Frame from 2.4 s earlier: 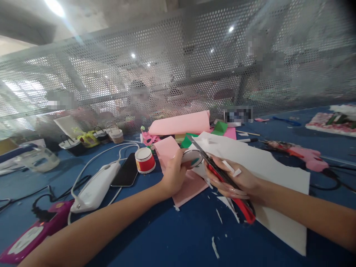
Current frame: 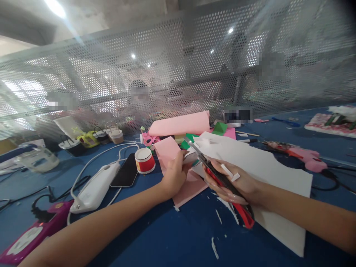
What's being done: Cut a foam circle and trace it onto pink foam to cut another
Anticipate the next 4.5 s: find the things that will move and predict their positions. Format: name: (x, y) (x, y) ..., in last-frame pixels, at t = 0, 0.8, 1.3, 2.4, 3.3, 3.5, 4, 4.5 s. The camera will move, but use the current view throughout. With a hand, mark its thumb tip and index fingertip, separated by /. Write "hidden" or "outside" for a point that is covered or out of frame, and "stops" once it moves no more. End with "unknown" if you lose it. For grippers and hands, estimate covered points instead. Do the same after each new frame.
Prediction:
left hand: (189, 164)/(189, 156) (191, 162)/(191, 160) (188, 164)/(189, 163) (189, 164)/(195, 158) (191, 162)/(190, 162) (194, 160)/(188, 154) (194, 162)/(189, 155) (191, 159)/(185, 155)
right hand: (208, 159)/(212, 181) (209, 157)/(214, 177) (208, 156)/(213, 175) (206, 160)/(209, 176) (208, 157)/(210, 174) (209, 155)/(212, 173) (210, 155)/(217, 177) (209, 155)/(218, 181)

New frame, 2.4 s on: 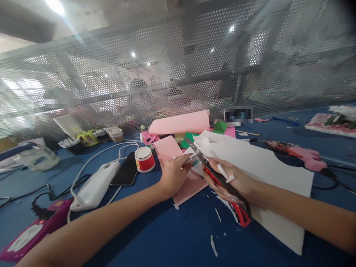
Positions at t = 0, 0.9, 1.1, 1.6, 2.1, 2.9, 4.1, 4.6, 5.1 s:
paper cup with white foam circle: (190, 161) (191, 158) (189, 154) (190, 155) (187, 154) (191, 161) (187, 154) (186, 153) (189, 157)
red and black scissors: (222, 184) (222, 180) (224, 178) (226, 178) (226, 178) (226, 182) (224, 182) (226, 180) (227, 182)
left hand: (189, 163)/(195, 157) (191, 161)/(190, 161) (194, 158)/(188, 153) (194, 160)/(189, 154) (191, 158)/(185, 154) (187, 164)/(188, 164) (185, 161)/(186, 156) (186, 158)/(184, 153) (188, 162)/(188, 159)
right hand: (206, 159)/(208, 174) (208, 156)/(210, 173) (208, 154)/(212, 172) (209, 154)/(216, 176) (208, 154)/(218, 179) (208, 158)/(214, 177) (206, 158)/(210, 176) (207, 156)/(215, 178) (208, 156)/(216, 179)

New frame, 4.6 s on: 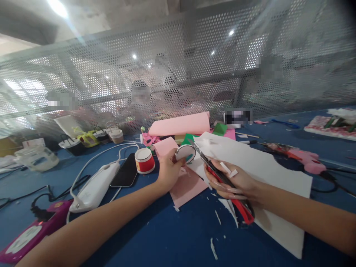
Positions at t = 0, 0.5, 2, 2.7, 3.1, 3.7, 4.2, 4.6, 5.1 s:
paper cup with white foam circle: (186, 154) (189, 159) (185, 155) (187, 157) (190, 159) (187, 156) (191, 160) (190, 156) (191, 159)
left hand: (186, 159)/(184, 155) (188, 164)/(188, 160) (186, 161)/(182, 158) (189, 163)/(186, 159) (187, 165)/(186, 165) (188, 164)/(187, 159) (190, 165)/(190, 161) (192, 162)/(190, 156) (190, 163)/(191, 161)

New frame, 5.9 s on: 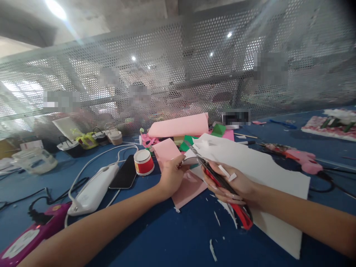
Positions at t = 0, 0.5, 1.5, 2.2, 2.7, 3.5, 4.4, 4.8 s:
right hand: (206, 161)/(213, 185) (209, 158)/(212, 177) (208, 159)/(216, 182) (207, 160)/(214, 184) (208, 159)/(214, 183) (206, 160)/(215, 185) (206, 160)/(214, 185) (206, 159)/(210, 176)

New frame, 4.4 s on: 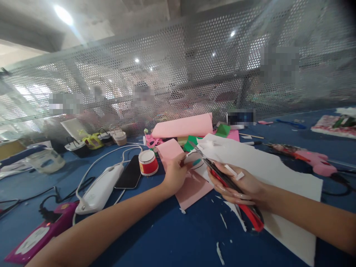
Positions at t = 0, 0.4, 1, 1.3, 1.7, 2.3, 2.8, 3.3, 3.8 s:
right hand: (212, 161)/(220, 186) (212, 159)/(216, 177) (213, 158)/(217, 178) (213, 160)/(219, 182) (212, 161)/(220, 183) (211, 161)/(220, 187) (211, 161)/(219, 185) (212, 161)/(220, 182) (212, 159)/(220, 180)

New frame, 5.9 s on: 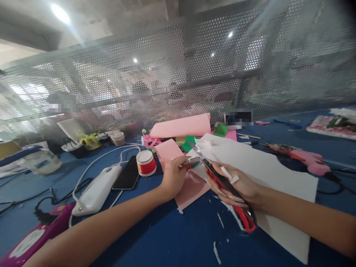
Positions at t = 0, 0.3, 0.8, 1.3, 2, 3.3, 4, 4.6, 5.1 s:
paper cup with white foam circle: (191, 163) (191, 161) (190, 159) (193, 159) (206, 179) (204, 176) (198, 166) (192, 154) (190, 153)
red and black scissors: (227, 188) (227, 188) (227, 191) (226, 170) (230, 185) (229, 182) stops
left hand: (189, 166)/(197, 161) (187, 165)/(194, 160) (188, 164)/(192, 161) (191, 161)/(187, 153) (206, 179)/(197, 151) (204, 172)/(198, 156) (198, 162)/(192, 154) (197, 164)/(185, 143) (195, 164)/(183, 144)
right hand: (208, 162)/(215, 182) (208, 161)/(215, 184) (208, 163)/(210, 179) (214, 154)/(216, 161) (205, 170)/(211, 174) (220, 147)/(232, 159) (239, 157)/(240, 163) (222, 147)/(228, 156) (214, 172)/(222, 162)

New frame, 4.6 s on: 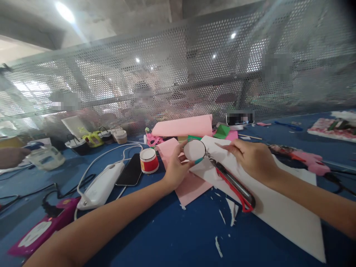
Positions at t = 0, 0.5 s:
right hand: (225, 146)/(230, 154) (215, 170)/(223, 160)

